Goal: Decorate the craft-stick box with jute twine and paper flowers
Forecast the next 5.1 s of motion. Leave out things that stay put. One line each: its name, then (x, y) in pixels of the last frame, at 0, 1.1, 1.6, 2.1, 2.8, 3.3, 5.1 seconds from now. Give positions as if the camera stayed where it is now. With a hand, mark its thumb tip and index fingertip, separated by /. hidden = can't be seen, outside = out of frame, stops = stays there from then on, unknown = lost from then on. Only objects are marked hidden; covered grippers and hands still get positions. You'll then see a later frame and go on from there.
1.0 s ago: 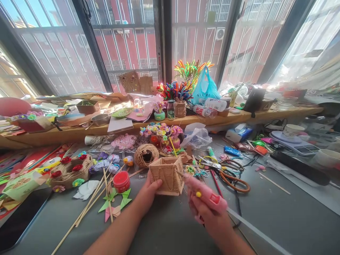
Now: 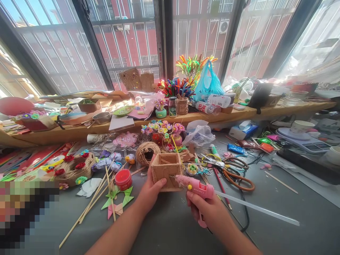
pink hot glue gun: (197, 189) (199, 187) (198, 188) (198, 188) (199, 187) (202, 186) (212, 180)
right hand: (185, 191)/(189, 204) (187, 191)/(197, 209) (187, 193)/(198, 210) (187, 192)/(199, 209) (187, 191)/(180, 192) (189, 189)/(185, 197) (194, 180)/(196, 169)

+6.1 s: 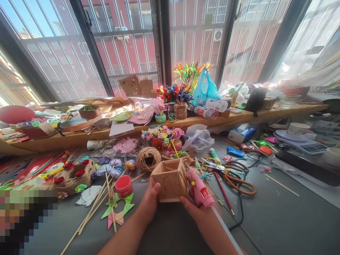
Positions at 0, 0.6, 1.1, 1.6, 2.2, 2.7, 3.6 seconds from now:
twine-wrapped craft-stick box: (170, 180) (183, 178) (189, 172) (186, 174) (180, 184) (182, 181) (183, 175)
pink hot glue gun: hidden (215, 185) (222, 183) (219, 183) (214, 186) stops
left hand: (159, 180)/(163, 165) (160, 175)/(162, 172) (160, 173)/(162, 174) (161, 173)/(159, 172) (177, 174)/(174, 164) (163, 159)/(170, 159) (121, 142)/(117, 152)

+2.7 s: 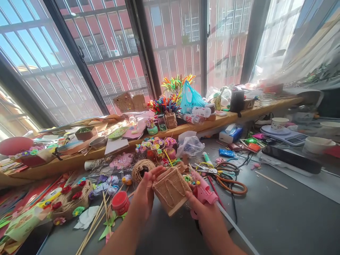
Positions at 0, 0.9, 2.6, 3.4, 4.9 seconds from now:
twine-wrapped craft-stick box: (172, 191) (176, 185) (169, 196) (165, 192) (162, 204)
pink hot glue gun: (205, 190) (206, 189) (198, 191) (195, 207) (193, 195)
left hand: (152, 172)/(161, 170) (111, 162)/(110, 171) (167, 170)/(170, 177) (164, 193)/(164, 196) (154, 182)/(157, 183)

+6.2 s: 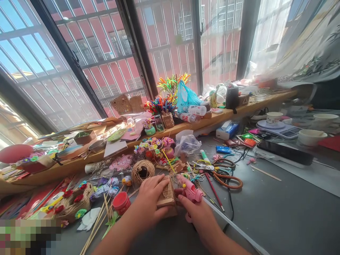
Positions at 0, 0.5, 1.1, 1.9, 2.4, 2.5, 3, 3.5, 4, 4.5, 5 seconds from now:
twine-wrapped craft-stick box: (166, 197) (165, 196) (162, 200) (162, 193) stops
pink hot glue gun: (190, 190) (191, 190) (189, 195) (189, 192) (189, 193) (189, 193) (188, 194) (186, 197) (188, 194) stops
left hand: (165, 208)/(169, 183) (160, 221)/(154, 179) (150, 192)/(153, 179) (156, 200)/(149, 173) (154, 204)/(148, 174) (155, 203)/(149, 173) (150, 196)/(150, 174) (153, 187)/(150, 178) (154, 190)/(149, 180) (165, 196)/(151, 179) (157, 190)/(151, 179)
right hand: (177, 193)/(174, 191) (175, 195)/(175, 187) (172, 204)/(173, 191) (175, 201)/(177, 194) (175, 200)/(176, 193) (175, 201)/(176, 190) (177, 196)/(174, 186) (172, 198)/(177, 211) (175, 198)/(179, 210) (175, 202)/(179, 205) (175, 199)/(178, 205)

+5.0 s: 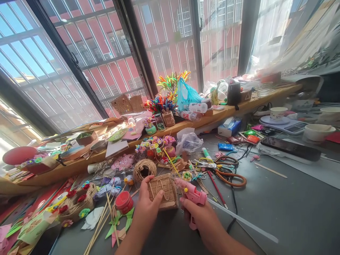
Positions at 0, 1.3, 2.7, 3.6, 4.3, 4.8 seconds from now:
twine-wrapped craft-stick box: (163, 193) (165, 208) (164, 206) (161, 203) (160, 197) (164, 220)
pink hot glue gun: (192, 193) (192, 194) (190, 194) (193, 193) (195, 191) (199, 192)
left hand: (159, 189)/(153, 178) (151, 196)/(156, 183) (162, 199)/(157, 187) (155, 222)/(158, 224) (166, 208)/(168, 202) (157, 204)/(158, 203)
right hand: (177, 198)/(181, 204) (174, 205)/(174, 190) (173, 205)/(172, 186) (177, 200)/(180, 200) (182, 193)/(180, 195) (186, 193)/(184, 201)

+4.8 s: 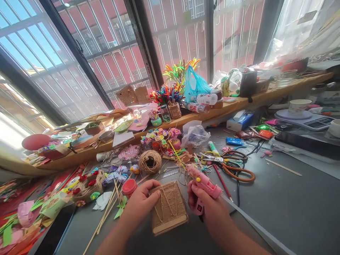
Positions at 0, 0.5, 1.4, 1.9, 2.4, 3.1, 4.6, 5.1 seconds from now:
twine-wrapped craft-stick box: (168, 208) (169, 212) (177, 209) (176, 207) (174, 203) (174, 201) (174, 200) (172, 187)
pink hot glue gun: (205, 183) (196, 189) (200, 183) (199, 183) (200, 183) (202, 183) (200, 182) (222, 167)
left hand: (162, 193)/(163, 192) (167, 193)/(163, 197) (170, 216)/(170, 206) (174, 216)/(172, 203) (170, 196)/(172, 182) (146, 176)/(146, 180) (147, 179)/(145, 195) (145, 187)/(142, 204)
right hand: (191, 184)/(188, 191) (180, 197)/(179, 178) (182, 190)/(184, 189) (183, 190)/(185, 189) (184, 189)/(186, 189) (185, 187)/(188, 188) (185, 187)/(191, 188) (208, 168)/(212, 171)

